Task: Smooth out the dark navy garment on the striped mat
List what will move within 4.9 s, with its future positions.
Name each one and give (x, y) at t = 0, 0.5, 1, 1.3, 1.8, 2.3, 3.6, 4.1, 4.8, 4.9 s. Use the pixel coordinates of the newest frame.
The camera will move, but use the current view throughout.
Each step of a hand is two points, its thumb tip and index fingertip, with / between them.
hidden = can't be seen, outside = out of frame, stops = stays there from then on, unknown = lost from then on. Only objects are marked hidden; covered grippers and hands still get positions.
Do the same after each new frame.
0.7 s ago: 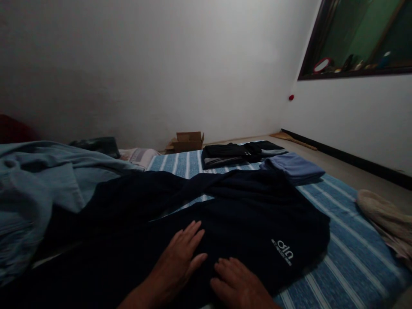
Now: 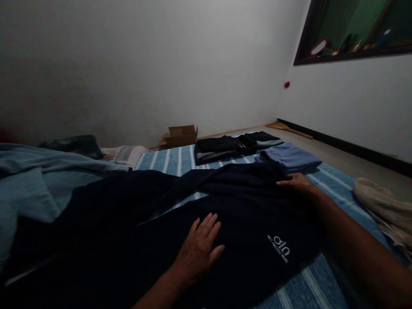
dark navy trousers with white logo: (193, 215) (195, 215) (195, 215) (196, 215) (195, 217) (194, 220) (195, 213) (198, 212) (198, 207) (199, 205)
left hand: (219, 247)/(221, 225) (222, 250)/(223, 223) (219, 251)/(223, 230) (220, 254)/(221, 235) (221, 256)/(223, 236) (224, 260)/(224, 238) (219, 257)/(226, 232) (248, 211)/(250, 204) (267, 206)/(267, 197) (268, 206)/(268, 197)
right hand: (277, 180)/(282, 182) (285, 174)/(290, 174) (296, 186)/(302, 189) (298, 188)/(307, 192) (249, 179)/(248, 175) (221, 193)/(216, 196) (239, 222)/(239, 205) (257, 223)/(262, 204) (261, 226)/(267, 208) (262, 225)/(268, 208)

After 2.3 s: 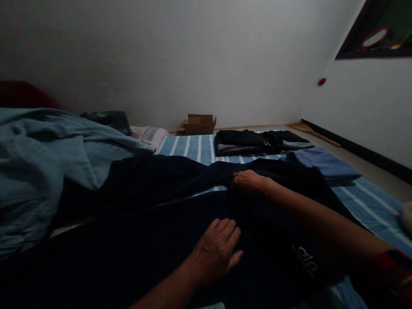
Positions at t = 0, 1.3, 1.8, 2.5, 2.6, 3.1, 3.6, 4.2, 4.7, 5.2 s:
dark navy trousers with white logo: (212, 209) (214, 202) (217, 201) (216, 197) stops
left hand: (241, 254)/(242, 233) (235, 250)/(244, 227) (269, 211)/(271, 204) (289, 210)/(289, 201) (290, 210)/(290, 201) (301, 213)/(293, 199) (305, 212)/(298, 198) (314, 217)/(309, 203) (320, 224)/(311, 205) (321, 225)/(312, 205)
right hand: (241, 186)/(235, 189) (257, 220)/(258, 202) (277, 225)/(284, 207) (281, 228)/(288, 212) (281, 228)/(289, 212) (286, 237)/(298, 220) (292, 243)/(300, 227) (303, 240)/(304, 226) (313, 191)/(320, 193) (319, 191)/(320, 190)

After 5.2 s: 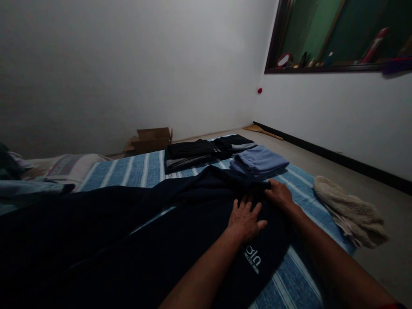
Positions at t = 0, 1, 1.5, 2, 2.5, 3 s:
dark navy trousers with white logo: (167, 228) (166, 236) (163, 246) stops
left hand: (268, 221)/(261, 204) (248, 222)/(239, 206) (171, 216)/(170, 207) (146, 228)/(150, 209) (147, 222)/(150, 208) (146, 218)/(154, 207)
right hand: (265, 188)/(266, 187) (259, 199)/(262, 183) (250, 190)/(250, 185) (261, 177)/(261, 177) stops

